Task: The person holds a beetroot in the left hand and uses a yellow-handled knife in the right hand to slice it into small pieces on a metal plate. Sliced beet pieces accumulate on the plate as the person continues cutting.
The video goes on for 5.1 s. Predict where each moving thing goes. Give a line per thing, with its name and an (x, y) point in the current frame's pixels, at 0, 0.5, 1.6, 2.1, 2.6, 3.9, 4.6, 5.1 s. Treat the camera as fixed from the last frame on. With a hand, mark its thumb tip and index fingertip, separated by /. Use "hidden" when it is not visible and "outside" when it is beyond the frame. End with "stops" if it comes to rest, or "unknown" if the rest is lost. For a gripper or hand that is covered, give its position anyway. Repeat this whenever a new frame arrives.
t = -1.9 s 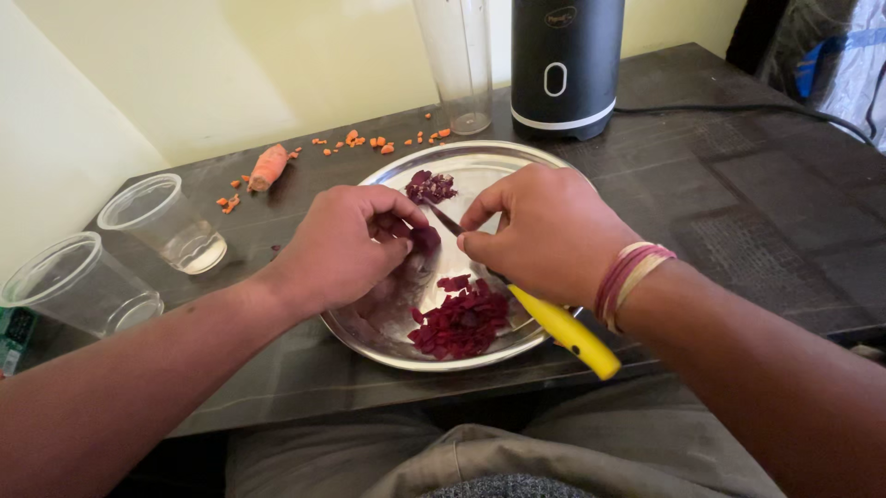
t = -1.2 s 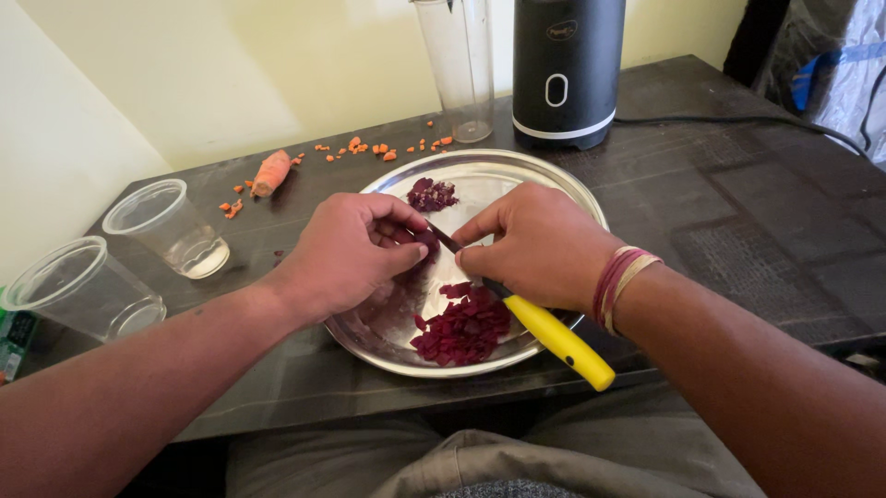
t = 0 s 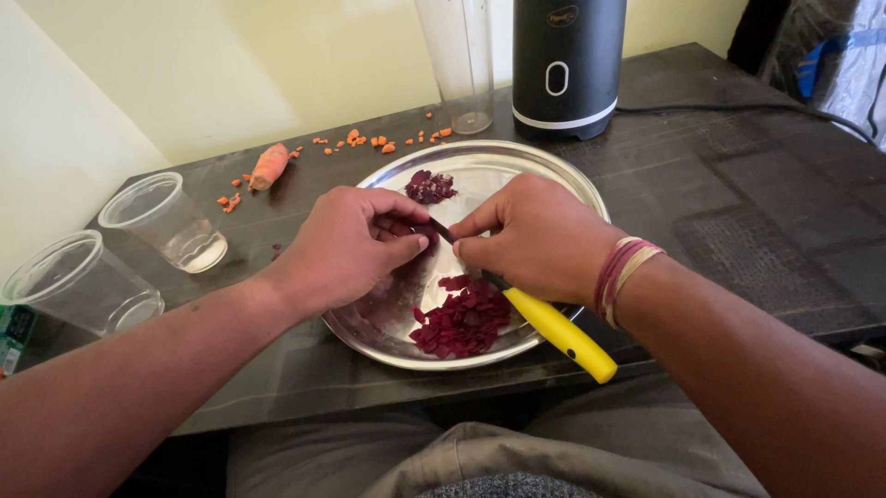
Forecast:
left hand: (424, 241)/(428, 225) (422, 242)/(425, 227) (408, 243)/(420, 226) (406, 242)/(422, 223) (407, 246)/(424, 230) stops

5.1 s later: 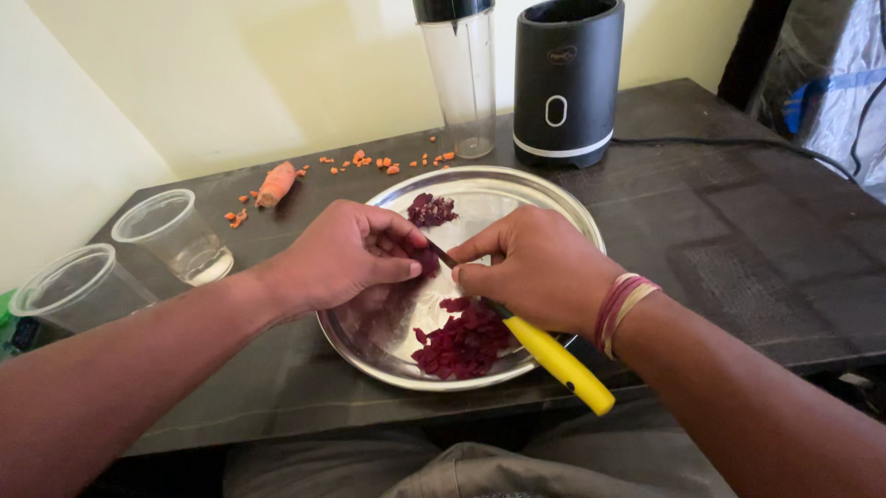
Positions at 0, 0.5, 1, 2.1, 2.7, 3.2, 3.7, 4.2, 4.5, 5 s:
right hand: (464, 276)/(456, 263) (458, 276)/(454, 259) (458, 275)/(457, 264) (463, 281)/(462, 266) (460, 277)/(451, 270) (465, 276)/(460, 269) (460, 278)/(451, 271) (466, 289)/(466, 281) (472, 277)/(466, 267) (463, 279)/(459, 275)

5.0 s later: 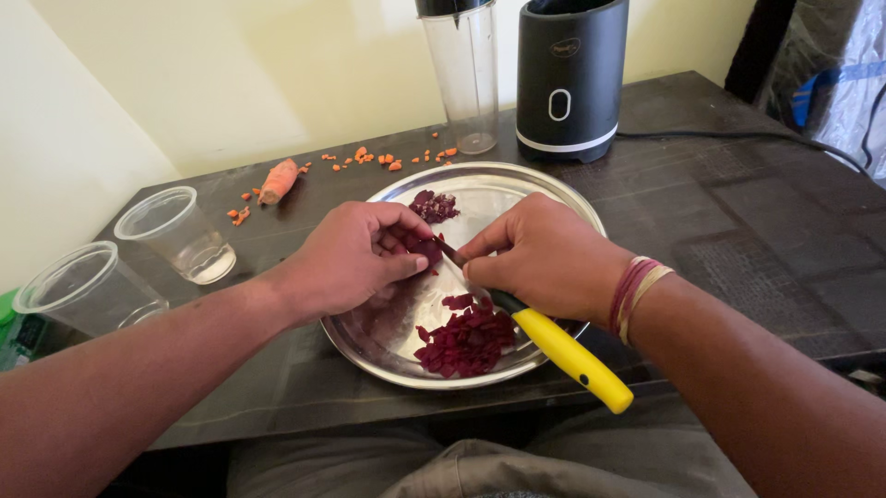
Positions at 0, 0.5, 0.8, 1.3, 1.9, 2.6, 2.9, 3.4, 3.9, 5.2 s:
right hand: (468, 274)/(463, 270) (470, 276)/(469, 267) (471, 279)/(461, 270) (473, 289)/(478, 287) (470, 271)/(467, 263) (470, 274)/(459, 268) (466, 280)/(463, 272) (467, 281)/(471, 269) (465, 270)/(464, 256) (467, 276)/(460, 269)

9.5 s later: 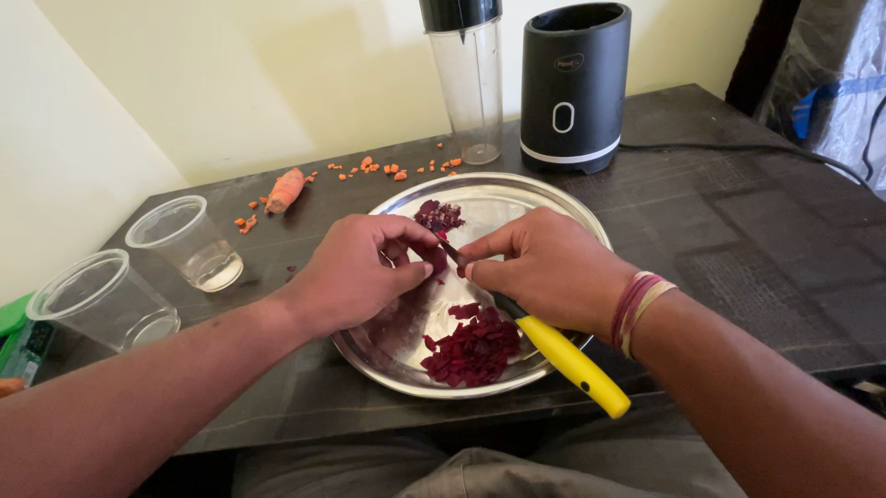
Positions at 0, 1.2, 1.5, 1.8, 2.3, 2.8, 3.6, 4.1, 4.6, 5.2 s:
yellow-handled knife: (533, 328) (538, 331) (539, 325) (536, 326) (535, 330) (551, 333) (535, 331) (537, 338) (526, 351) (528, 349)
left hand: (426, 268)/(438, 248) (428, 268)/(431, 251) (429, 268)/(434, 252) (437, 270)/(437, 257) (437, 270)/(436, 253) (424, 266)/(432, 250) (426, 269)/(437, 250) (427, 271)/(436, 253) (430, 279)/(433, 265) (417, 267)/(414, 249)
right hand: (471, 275)/(467, 265) (479, 288)/(476, 277) (475, 279)/(471, 268) (472, 280)/(469, 271) (472, 285)/(473, 284) (479, 289)/(483, 282) (472, 280)/(457, 270) (476, 291)/(469, 282) (471, 292)/(468, 282) (468, 296)/(468, 275)

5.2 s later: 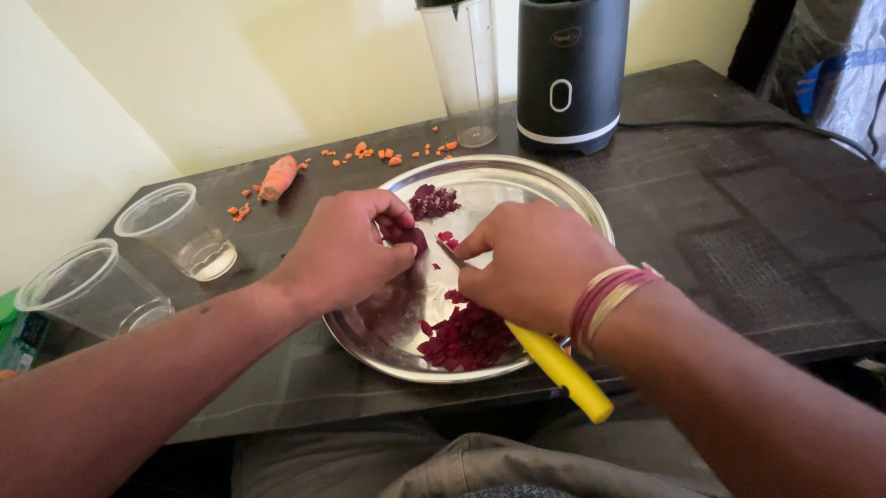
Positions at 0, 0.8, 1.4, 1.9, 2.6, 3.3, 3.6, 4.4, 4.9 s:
yellow-handled knife: (523, 332) (492, 251) (606, 340) (485, 222) (569, 245) (568, 251) (490, 213) (531, 304) (524, 305)
small bunch of beet slices: (448, 239) (463, 243) (459, 242) (456, 244) (453, 265) hidden hidden hidden hidden
left hand: (410, 251)/(407, 233) (455, 282)/(459, 226) (449, 267)/(452, 229) (411, 251)/(418, 231) (406, 249)/(411, 244) (404, 254)/(415, 236) (424, 248)/(431, 211) (428, 248)/(434, 229) (426, 250)/(431, 235)
right hand: (461, 280)/(462, 258) (483, 270)/(492, 245) (520, 288)/(520, 268) (510, 224)/(508, 232) (518, 248)/(499, 262) (506, 264)/(501, 258) (494, 222)/(504, 216) (470, 251)/(458, 246) (463, 254)/(453, 245)

